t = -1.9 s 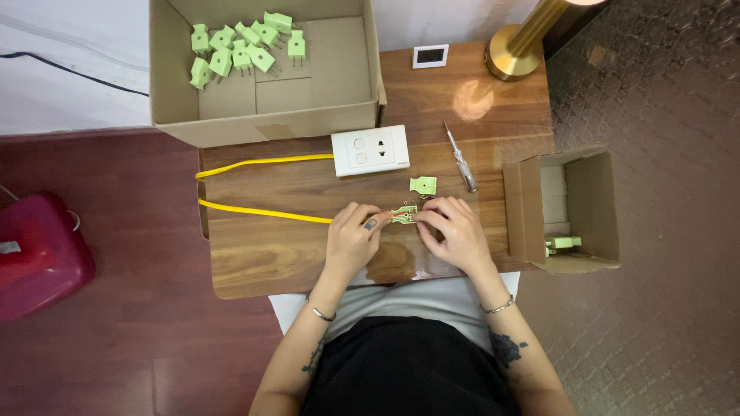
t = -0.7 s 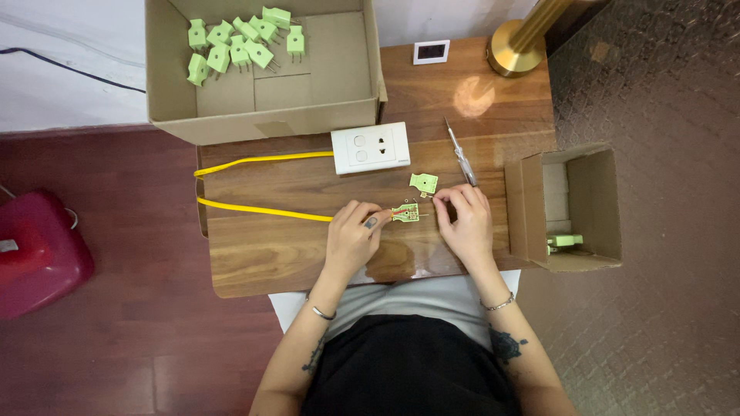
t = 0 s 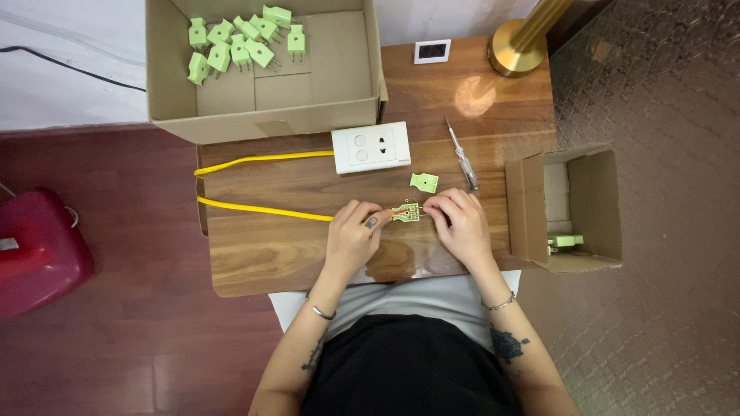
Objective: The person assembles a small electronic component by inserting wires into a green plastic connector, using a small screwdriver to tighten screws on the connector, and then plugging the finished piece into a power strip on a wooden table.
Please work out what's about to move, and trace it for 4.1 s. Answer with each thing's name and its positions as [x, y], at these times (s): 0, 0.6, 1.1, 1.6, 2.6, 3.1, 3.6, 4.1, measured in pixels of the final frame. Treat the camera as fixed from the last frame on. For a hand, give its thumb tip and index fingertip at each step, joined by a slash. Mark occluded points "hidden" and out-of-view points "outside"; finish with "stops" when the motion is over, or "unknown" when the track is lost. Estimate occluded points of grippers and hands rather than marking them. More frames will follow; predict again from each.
green plug cover: [424, 183] [424, 183] [424, 183] [424, 183] [433, 189] [430, 187] [428, 191] [409, 213]
right hand: [426, 207]/[426, 207] [416, 214]/[416, 210] [417, 216]/[417, 209] [421, 212]/[420, 206] [445, 193]/[439, 182] [429, 197]/[437, 180] [425, 203]/[432, 183] [410, 223]/[410, 202]

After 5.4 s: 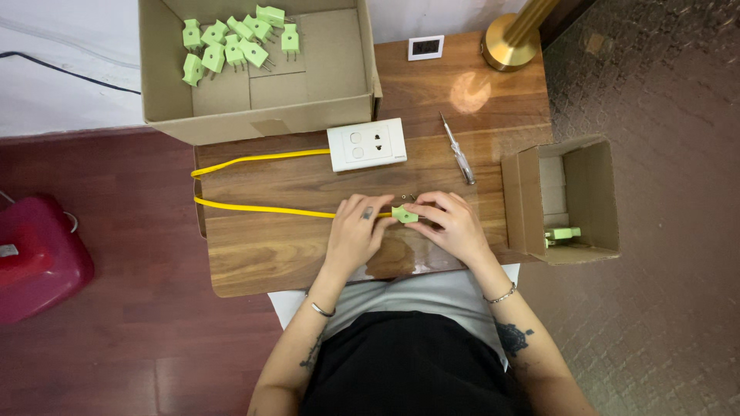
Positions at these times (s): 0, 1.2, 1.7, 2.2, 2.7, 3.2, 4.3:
left hand: [394, 218]/[393, 200] [396, 218]/[401, 221] [397, 222]/[401, 221] [399, 201]/[400, 200] [399, 200]/[396, 197] [397, 200]/[396, 199] [392, 196]/[388, 195]
right hand: [407, 222]/[406, 209] [412, 220]/[410, 223] [409, 220]/[408, 205] stops

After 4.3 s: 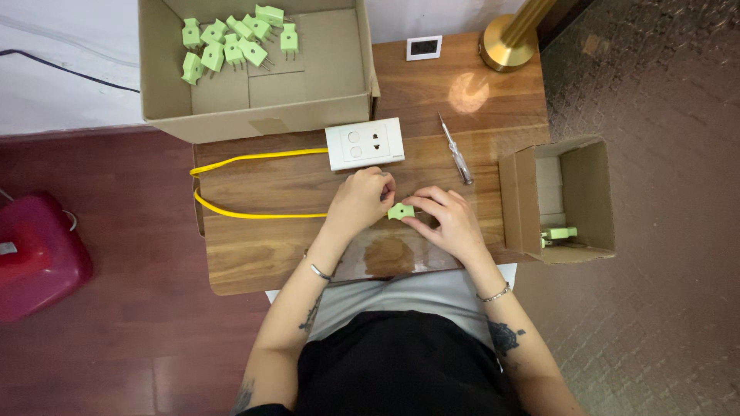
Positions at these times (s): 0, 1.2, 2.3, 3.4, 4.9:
green plug body with prongs: [401, 213] [405, 212] [407, 214] [393, 190] [391, 191]
green plug cover: [401, 211] [405, 211] [407, 213] [393, 190] [391, 190]
left hand: [390, 195]/[386, 195] [396, 218]/[393, 212] [393, 222]/[398, 218] [390, 202]/[389, 190] [391, 202]/[392, 194]
right hand: [404, 219]/[405, 203] [405, 219]/[406, 203] [407, 225]/[408, 205] [412, 198]/[410, 190] [401, 192]/[401, 190]

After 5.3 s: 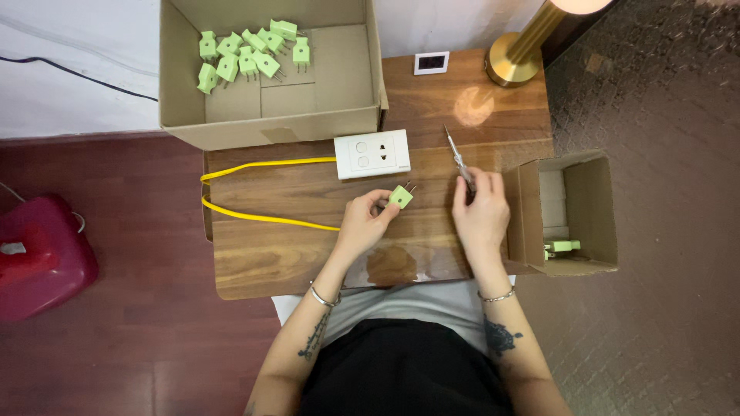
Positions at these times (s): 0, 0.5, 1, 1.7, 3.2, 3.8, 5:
clear-handled screwdriver: [461, 164] [461, 174] [445, 220] [433, 221] [432, 219] stops
right hand: [461, 181]/[469, 173] [466, 189]/[475, 187] [450, 232]/[451, 224] [440, 234]/[439, 225] [432, 227]/[435, 219] [438, 217]/[451, 222] [442, 222]/[439, 202]

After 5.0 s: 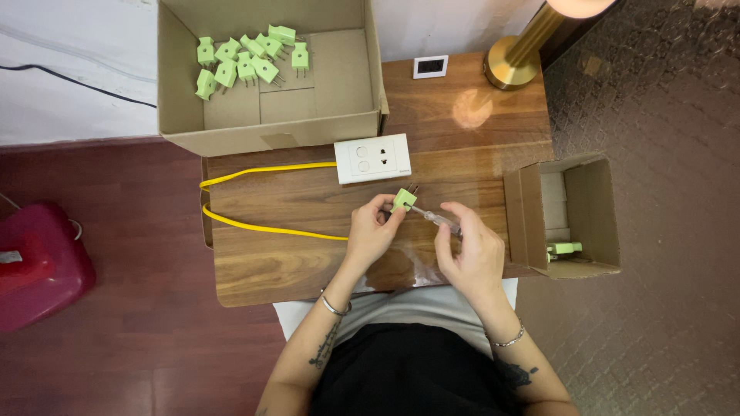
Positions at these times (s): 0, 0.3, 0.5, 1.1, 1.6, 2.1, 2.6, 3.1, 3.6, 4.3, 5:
clear-handled screwdriver: [436, 218] [436, 217] [436, 218] [435, 217] [435, 215] [436, 218] [433, 216] [434, 216] [435, 217] [435, 216] [461, 180]
right hand: [446, 227]/[442, 207] [444, 223]/[444, 209] [447, 229]/[443, 217] [440, 228]/[441, 218] [440, 222]/[449, 221] [442, 230]/[443, 218] [431, 221]/[441, 221] [432, 224]/[439, 213] [436, 226]/[438, 219] [434, 220]/[442, 218] [461, 192]/[472, 193]

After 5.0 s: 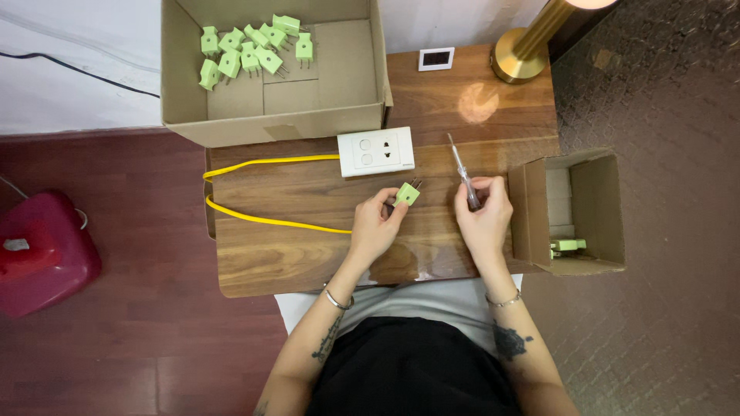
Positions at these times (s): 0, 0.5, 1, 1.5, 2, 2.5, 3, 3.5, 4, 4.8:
green plug body with prongs: [407, 194] [407, 195] [408, 195] [402, 203] [416, 148] [399, 136] [391, 144] stops
green plug cover: [407, 194] [407, 195] [408, 195] [412, 174] [416, 148] [399, 136] [391, 144] stops
yellow cable: [265, 221] [265, 221] [266, 221] [268, 221] [274, 183] [270, 161] stops
left hand: [404, 206]/[403, 196] [403, 207]/[402, 196] [403, 207]/[402, 196] [405, 209]/[399, 203] [389, 198]/[393, 195] [375, 167]/[352, 146] [378, 164]/[356, 140] [378, 163]/[353, 139] [378, 164]/[355, 141] [378, 165]/[365, 147]
right hand: [464, 187]/[475, 188] [462, 189]/[472, 180] [450, 197]/[448, 189] [409, 204]/[401, 198] [406, 155]/[414, 140] [390, 143]/[397, 131] [383, 153]/[391, 134] stops

